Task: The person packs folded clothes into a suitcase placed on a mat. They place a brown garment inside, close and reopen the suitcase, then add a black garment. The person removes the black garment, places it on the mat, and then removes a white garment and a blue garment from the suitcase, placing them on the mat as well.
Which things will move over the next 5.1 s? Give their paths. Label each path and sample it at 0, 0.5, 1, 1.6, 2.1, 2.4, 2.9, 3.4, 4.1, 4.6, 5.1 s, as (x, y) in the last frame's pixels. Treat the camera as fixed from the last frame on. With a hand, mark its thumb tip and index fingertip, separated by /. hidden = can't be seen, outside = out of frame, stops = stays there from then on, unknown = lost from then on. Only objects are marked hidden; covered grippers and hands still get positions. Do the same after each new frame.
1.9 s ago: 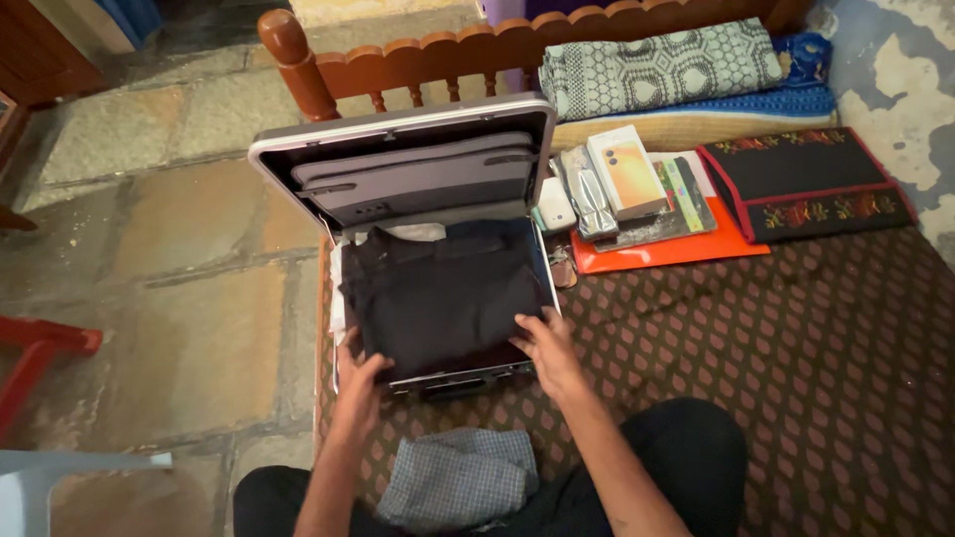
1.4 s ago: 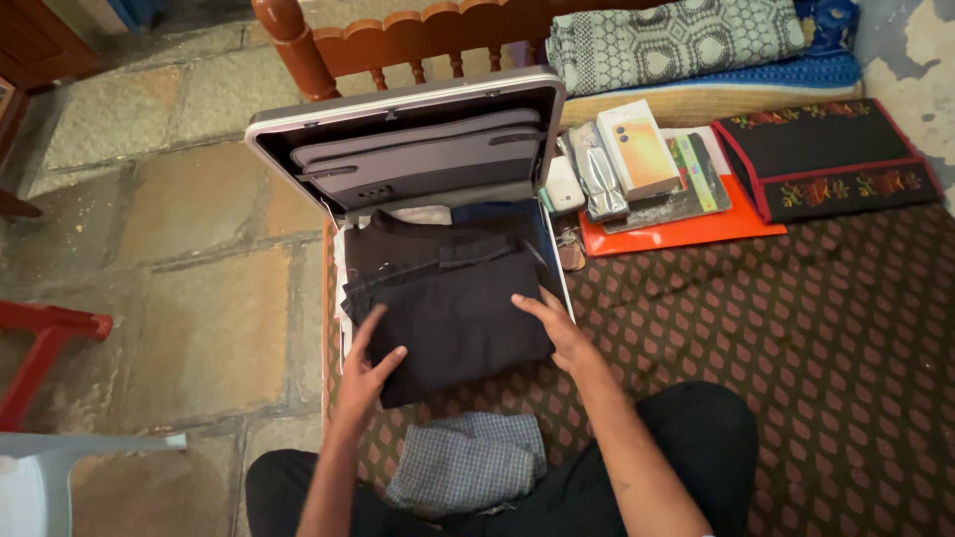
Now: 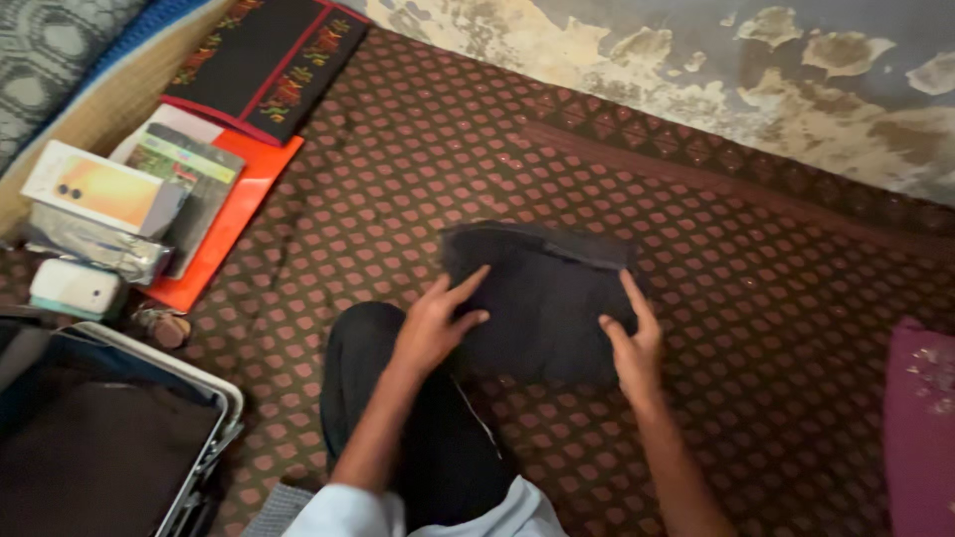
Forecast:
black folded garment: (540, 306) (551, 313) (445, 304) stops
brown folded garment: (93, 455) (93, 455) (93, 455) (93, 455) (93, 455) (166, 412) (139, 410) (123, 440) (44, 504) (49, 512) (67, 502)
left hand: (483, 319)/(482, 264) (498, 313)/(511, 278) (519, 350)/(488, 277) (404, 393)/(402, 358) outside outside outside outside outside outside outside
right hand: (601, 319)/(620, 273) (527, 342)/(526, 309) (567, 342)/(613, 301) (413, 361)/(414, 323) (154, 471)/(146, 471) outside outside (127, 374)/(97, 387) outside outside outside

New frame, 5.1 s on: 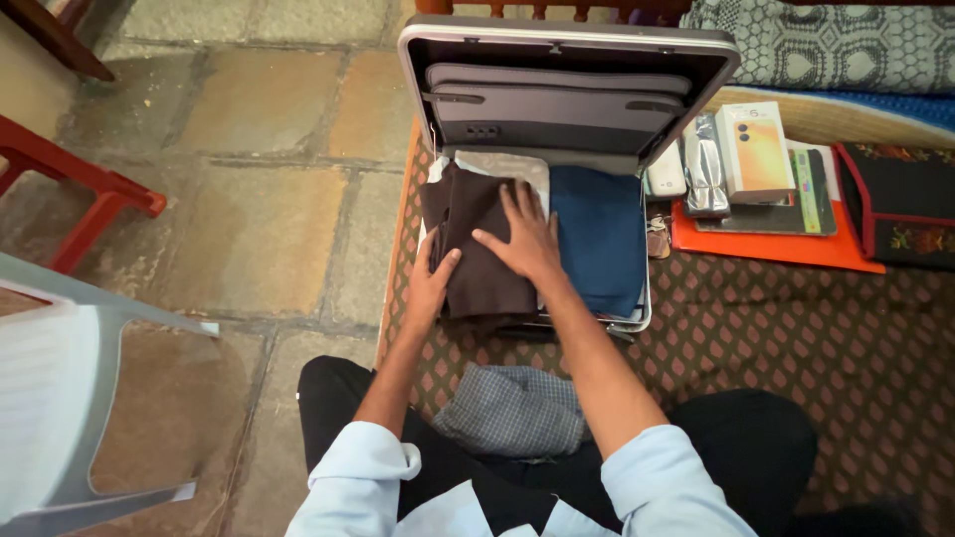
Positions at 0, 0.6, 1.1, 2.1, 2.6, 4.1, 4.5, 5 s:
brown folded garment: (480, 243) (518, 247) (753, 398) outside outside stops
white patterned garment: (510, 169) (510, 169) (510, 169) (510, 169) (510, 169) (511, 260) (516, 260) (575, 307)
left hand: (457, 252)/(440, 229) (507, 261)/(497, 206) (696, 374)/(702, 319) outside outside (499, 299)/(489, 269) (489, 293)/(479, 266) (466, 349)/(478, 341)
right hand: (479, 235)/(509, 187) (604, 289)/(586, 270) (809, 424)/(800, 381) outside outside (545, 261)/(568, 241) (539, 256)/(547, 222) (602, 308)/(610, 271)

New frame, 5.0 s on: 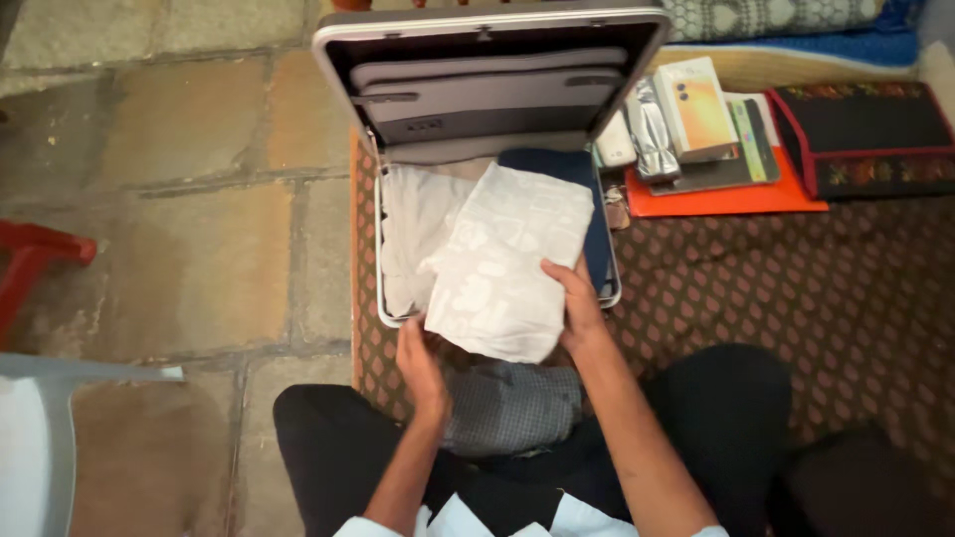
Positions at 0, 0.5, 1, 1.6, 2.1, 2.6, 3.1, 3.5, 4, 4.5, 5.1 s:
white patterned garment: (507, 263) (549, 331) (552, 350) (701, 388) (874, 524) outside outside outside outside outside outside
cream folded trousers: (418, 224) (418, 224) (418, 224) (418, 224) (418, 224) (418, 224) (418, 224) (418, 224) (418, 224) (418, 224) (455, 302)
left hand: (414, 328)/(428, 319) (536, 322)/(561, 310) (535, 320)/(565, 305) (599, 313)/(639, 315) (821, 364)/(846, 396) outside/(924, 468) outside outside (641, 380)/(644, 369) (410, 356)/(393, 334) (415, 358)/(403, 339)
right hand: (545, 268)/(551, 230) (633, 344)/(620, 293) (586, 381)/(624, 331) (898, 458)/(912, 402) outside outside outside outside (936, 471)/outside (477, 371)/(482, 335) (538, 302)/(537, 295)

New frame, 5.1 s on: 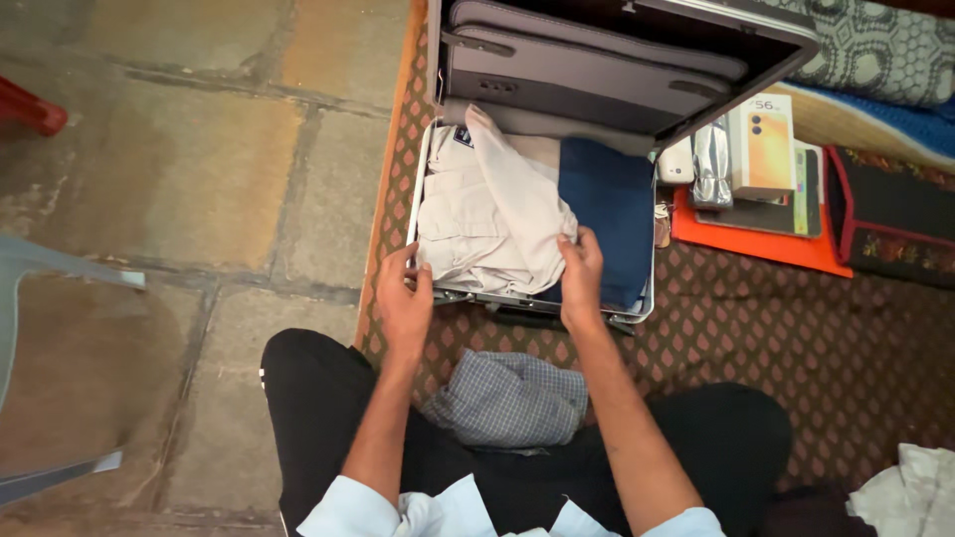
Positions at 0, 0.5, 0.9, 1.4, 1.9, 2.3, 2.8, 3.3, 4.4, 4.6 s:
cream folded trousers: (489, 213) (485, 213) (486, 218) (485, 218) (483, 210) (505, 284) (497, 321) (552, 301) (534, 289) (557, 286)
left hand: (425, 266)/(415, 244) (445, 281)/(426, 252) (435, 277)/(423, 258) (434, 277)/(423, 259) (410, 268)/(406, 260) (485, 298)/(508, 287) (456, 291)/(482, 280) (497, 269)/(540, 254) (390, 247)/(420, 229) (460, 259)/(484, 255)
right hand: (561, 238)/(560, 231) (475, 277)/(471, 255) (530, 239)/(561, 216) (519, 227)/(536, 227) (523, 227)/(549, 175) (567, 310)/(549, 259) (528, 339)/(556, 287) (594, 290)/(541, 261) (664, 273)/(606, 237) (661, 272)/(602, 237)

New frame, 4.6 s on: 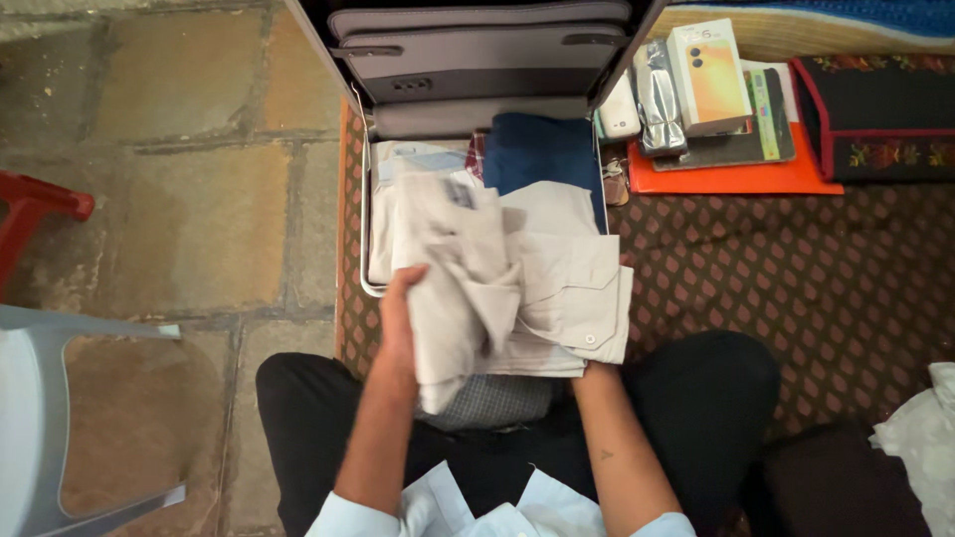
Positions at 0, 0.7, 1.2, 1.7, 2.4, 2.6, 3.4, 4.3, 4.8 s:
cream folded trousers: (507, 283) (478, 284) (648, 356) outside outside outside (910, 429) stops
blue folded garment: (542, 155) (542, 155) (542, 155) (542, 155) (542, 155) (542, 155) (542, 155) (544, 178) (562, 176)
left hand: (422, 274)/(452, 269) (339, 260)/(368, 248) (549, 267)/(577, 269) (921, 385)/(922, 406) (858, 425)/(846, 404) (846, 416)/(845, 389) (480, 261)/(481, 251) (522, 203)/(490, 167) (536, 197)/(533, 143)
right hand: (615, 255)/(557, 233) (645, 258)/(583, 229) (941, 463)/(848, 379) outside outside outside (592, 248)/(605, 218) (572, 224)/(585, 197) (597, 206)/(596, 178)

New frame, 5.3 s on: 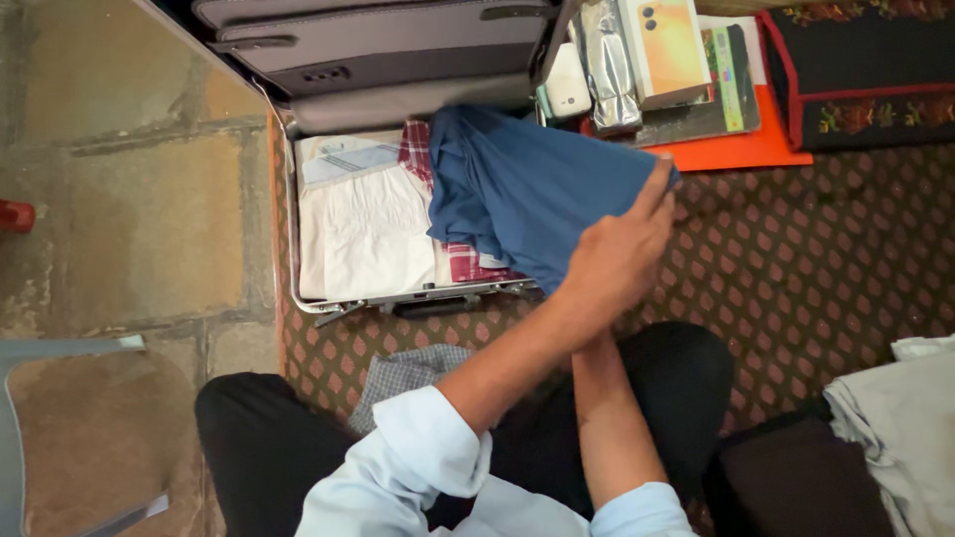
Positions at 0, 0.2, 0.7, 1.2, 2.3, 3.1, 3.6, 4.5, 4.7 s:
blue folded garment: (537, 194) (559, 218) (572, 237) (644, 346) outside outside outside (900, 445) (900, 445)
left hand: (644, 246)/(671, 189) (679, 255)/(702, 187) (539, 308)/(545, 306) (569, 273)/(587, 267) outside/(948, 357) (851, 401)/(886, 370) (835, 404)/(862, 382) (378, 279)/(382, 270) (379, 276)/(381, 267)
right hand: (590, 239)/(577, 206) (605, 239)/(588, 206) (617, 233)/(592, 200) (732, 353)/(691, 310) outside outside outside (586, 282)/(587, 264) (494, 260)/(489, 243)

